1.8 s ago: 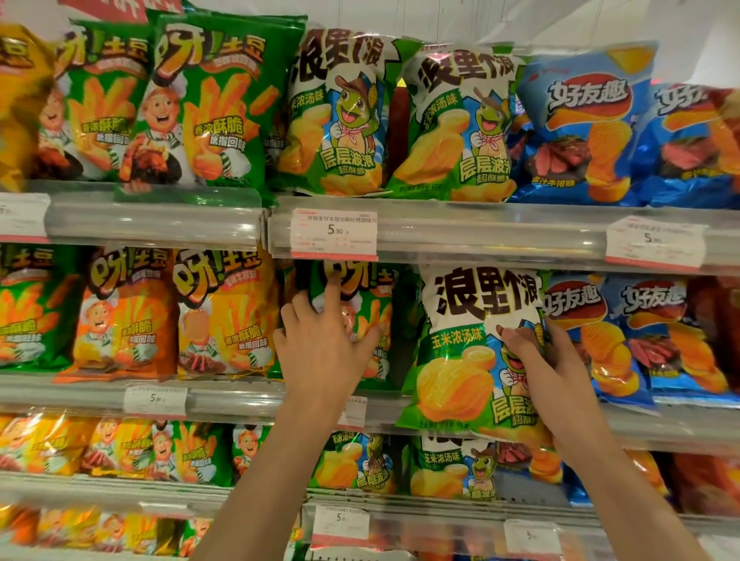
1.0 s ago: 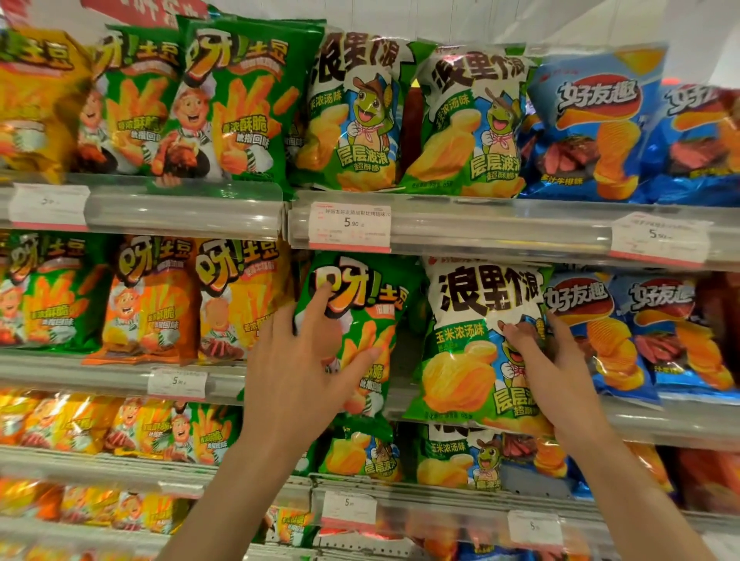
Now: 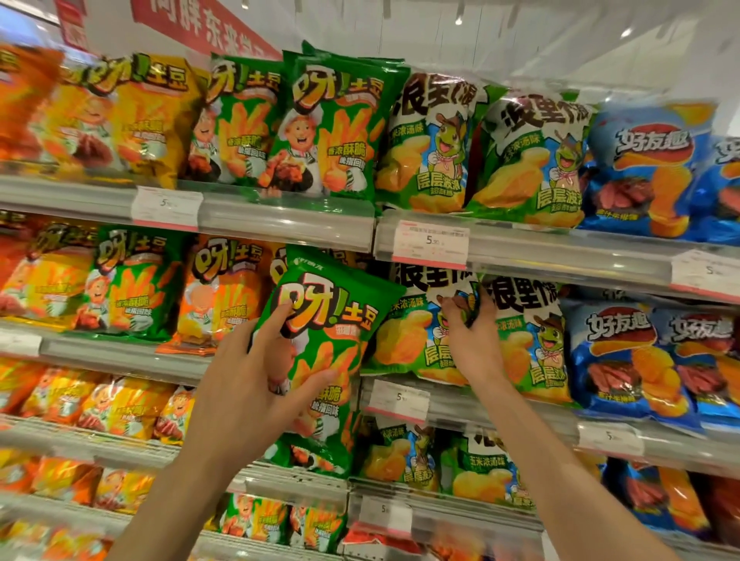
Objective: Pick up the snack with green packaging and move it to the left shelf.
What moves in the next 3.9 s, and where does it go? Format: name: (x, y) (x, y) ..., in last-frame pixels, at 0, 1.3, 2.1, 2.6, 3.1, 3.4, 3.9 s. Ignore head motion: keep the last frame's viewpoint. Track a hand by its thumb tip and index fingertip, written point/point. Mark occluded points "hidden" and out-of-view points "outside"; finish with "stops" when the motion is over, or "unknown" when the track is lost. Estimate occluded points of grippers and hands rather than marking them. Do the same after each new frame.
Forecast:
green potato-stick snack bag: (324, 353) (353, 359) (340, 405) outside outside outside outside
green and white corn chip bag: (422, 324) (437, 321) (437, 321) hidden hidden hidden hidden
left hand: (330, 377)/(288, 299) (363, 380)/(320, 303) (308, 387)/(290, 354) outside outside outside outside
right hand: (449, 297)/(483, 284) (389, 328)/(392, 325) (367, 386)/(370, 356) outside outside outside outside

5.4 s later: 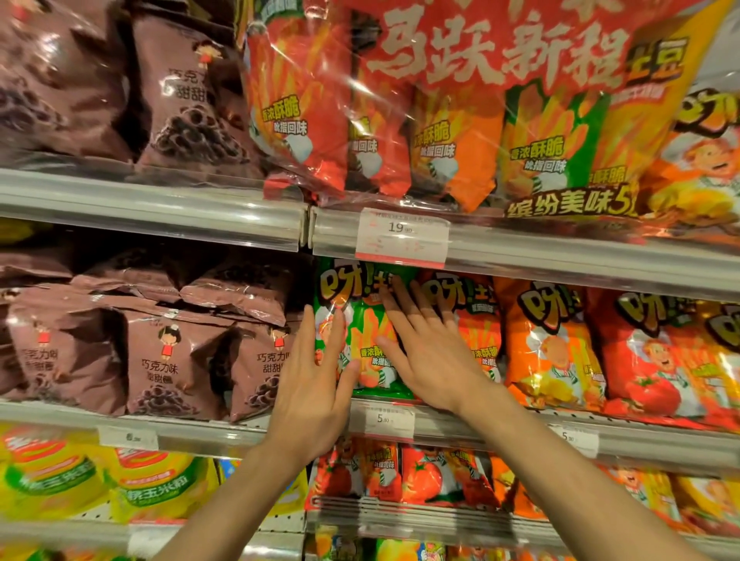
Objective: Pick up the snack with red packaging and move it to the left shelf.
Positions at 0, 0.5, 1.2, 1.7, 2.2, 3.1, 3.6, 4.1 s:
green potato-stick snack bag: (361, 330) (359, 328) (335, 323) (335, 323) (335, 323) (335, 323) (335, 323) (382, 329)
red potato-stick snack bag: (647, 353) (647, 353) (647, 353) (647, 353) (653, 357) (650, 378) (462, 366) (300, 355)
left hand: (354, 358)/(337, 308) (355, 365)/(336, 312) (452, 378)/(419, 324) (679, 364)/(635, 313) (662, 353)/(618, 315) (649, 377)/(593, 330) (458, 381)/(411, 342) (276, 372)/(254, 342)
right hand: (378, 336)/(384, 288) (378, 338)/(388, 290) (568, 358)/(609, 327) (718, 342)/(739, 344) (692, 355)/(702, 342) (701, 388)/(712, 377) (501, 383)/(515, 361) (385, 313)/(416, 294)

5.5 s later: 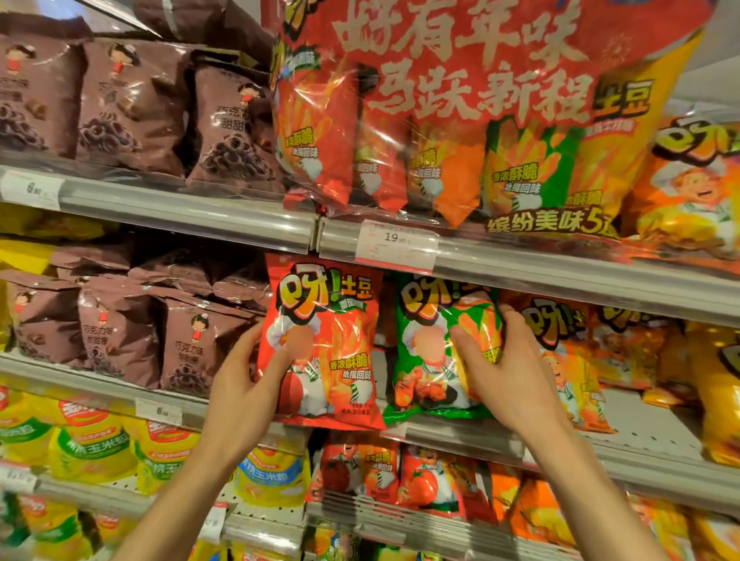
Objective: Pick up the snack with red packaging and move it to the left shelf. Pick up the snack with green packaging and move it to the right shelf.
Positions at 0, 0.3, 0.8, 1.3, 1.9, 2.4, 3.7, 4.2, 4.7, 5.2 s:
green potato-stick snack bag: (445, 347) (498, 361) (507, 370) (509, 371) (514, 370) (508, 375) outside outside outside outside
red potato-stick snack bag: (324, 344) (364, 329) (375, 334) (370, 330) (373, 328) (380, 329) hidden hidden hidden hidden
left hand: (293, 344)/(284, 319) (339, 317)/(325, 296) (337, 327)/(319, 310) (426, 377)/(422, 328) (438, 372)/(417, 332) (456, 358)/(445, 320) outside outside outside outside
right hand: (458, 328)/(502, 298) (520, 347)/(557, 320) (536, 357)/(568, 329) (535, 357)/(568, 329) (545, 358)/(577, 330) (546, 367)/(577, 342) outside outside outside outside

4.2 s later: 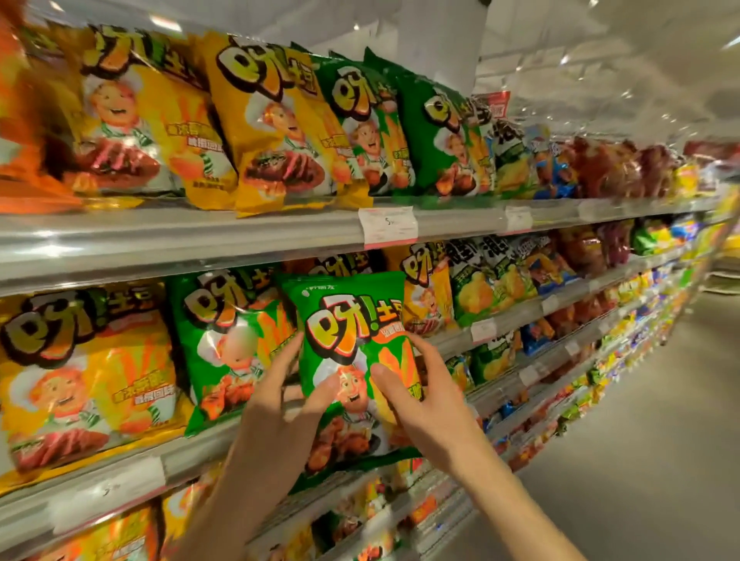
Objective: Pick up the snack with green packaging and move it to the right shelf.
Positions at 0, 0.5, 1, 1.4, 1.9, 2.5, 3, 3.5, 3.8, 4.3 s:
green potato-stick snack bag: (353, 370) (374, 331) (377, 325) (377, 323) (378, 324) (413, 309) (412, 289) (409, 289) (419, 288) (418, 286)
yellow potato-stick snack bag: (425, 287) (425, 287) (425, 287) (422, 286) (437, 288) (495, 293) (511, 294) (502, 293) stops
left hand: (342, 370)/(305, 322) (389, 332)/(353, 294) (402, 325)/(363, 292) (397, 324)/(365, 289) (403, 323)/(361, 288) (446, 305)/(405, 273) (433, 283)/(403, 258) (423, 280)/(399, 253) (436, 285)/(426, 251) (453, 287)/(439, 260)
right hand: (372, 368)/(398, 332) (405, 329)/(416, 292) (421, 285)/(448, 253) (420, 289)/(441, 258) (437, 279)/(461, 247) (505, 297)/(520, 265) (519, 297)/(540, 266) (511, 293)/(529, 265) stops

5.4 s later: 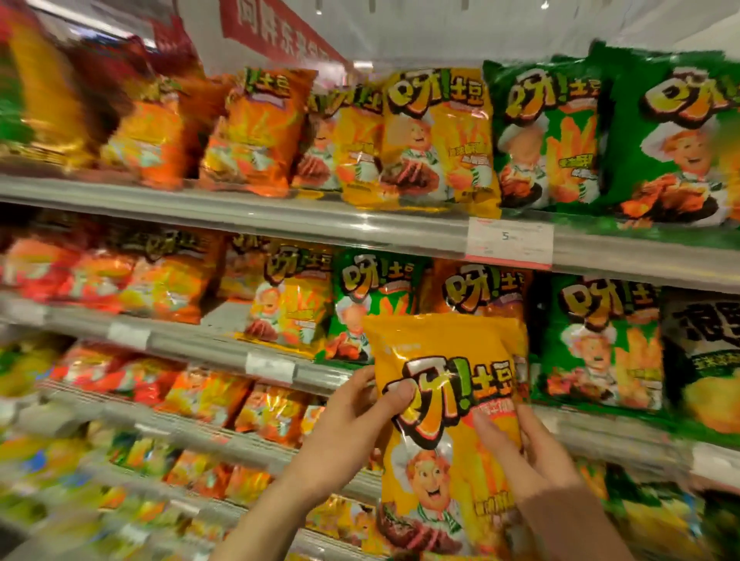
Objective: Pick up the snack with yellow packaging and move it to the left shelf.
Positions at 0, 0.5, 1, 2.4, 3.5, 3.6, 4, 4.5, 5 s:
yellow potato-stick snack bag: (451, 434) (104, 325) (144, 284) (380, 320) (369, 318) (350, 307) (334, 298) (334, 296) (313, 292)
green potato-stick snack bag: (372, 303) (372, 303) (372, 303) (371, 310) (295, 311) (279, 308) (243, 302) (243, 306) (251, 306)
left hand: (409, 388)/(412, 374) (191, 326)/(207, 320) (232, 289)/(238, 278) (371, 311)/(357, 273) (283, 304)/(275, 251) (266, 305)/(259, 250) (230, 302)/(220, 249) (225, 310)/(219, 258) (236, 310)/(229, 256)
right hand: (478, 414)/(488, 407) (222, 329)/(247, 339) (247, 277)/(320, 288) (467, 315)/(469, 331) (450, 306)/(459, 320) (425, 289)/(450, 309) (404, 281)/(433, 292) (409, 282)/(446, 287) (371, 289)/(406, 285)

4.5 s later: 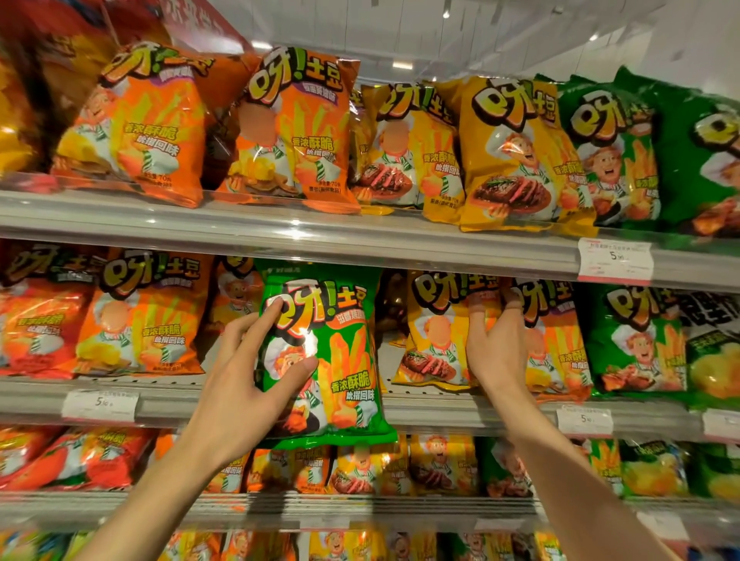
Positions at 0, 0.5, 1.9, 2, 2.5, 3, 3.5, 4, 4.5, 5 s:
yellow potato-stick snack bag: (445, 330) (438, 331) hidden hidden (496, 328) stops
green potato-stick snack bag: (324, 353) (340, 350) (535, 369) (540, 370) (534, 370) (570, 379) (647, 398) (667, 363) (634, 346) (613, 344)
orange potato-stick snack bag: (550, 340) (550, 340) (519, 341) (521, 341) (530, 337) (531, 357) (594, 374) (658, 389) (667, 381) (662, 381)
left hand: (310, 363)/(282, 294) (327, 360)/(298, 292) (447, 375)/(415, 303) (447, 375)/(417, 304) (445, 371)/(412, 301) (463, 380)/(434, 309) (530, 392)/(486, 317) (572, 355)/(530, 295) (567, 342)/(529, 292) (563, 351)/(523, 306)
right hand: (477, 299)/(503, 300) (442, 311)/(465, 302) (544, 323)/(575, 323) (546, 322)/(564, 326) (563, 312)/(585, 337) (563, 322)/(587, 320) (644, 354)/(671, 336) (726, 382)/outside (734, 374)/outside (729, 376)/outside

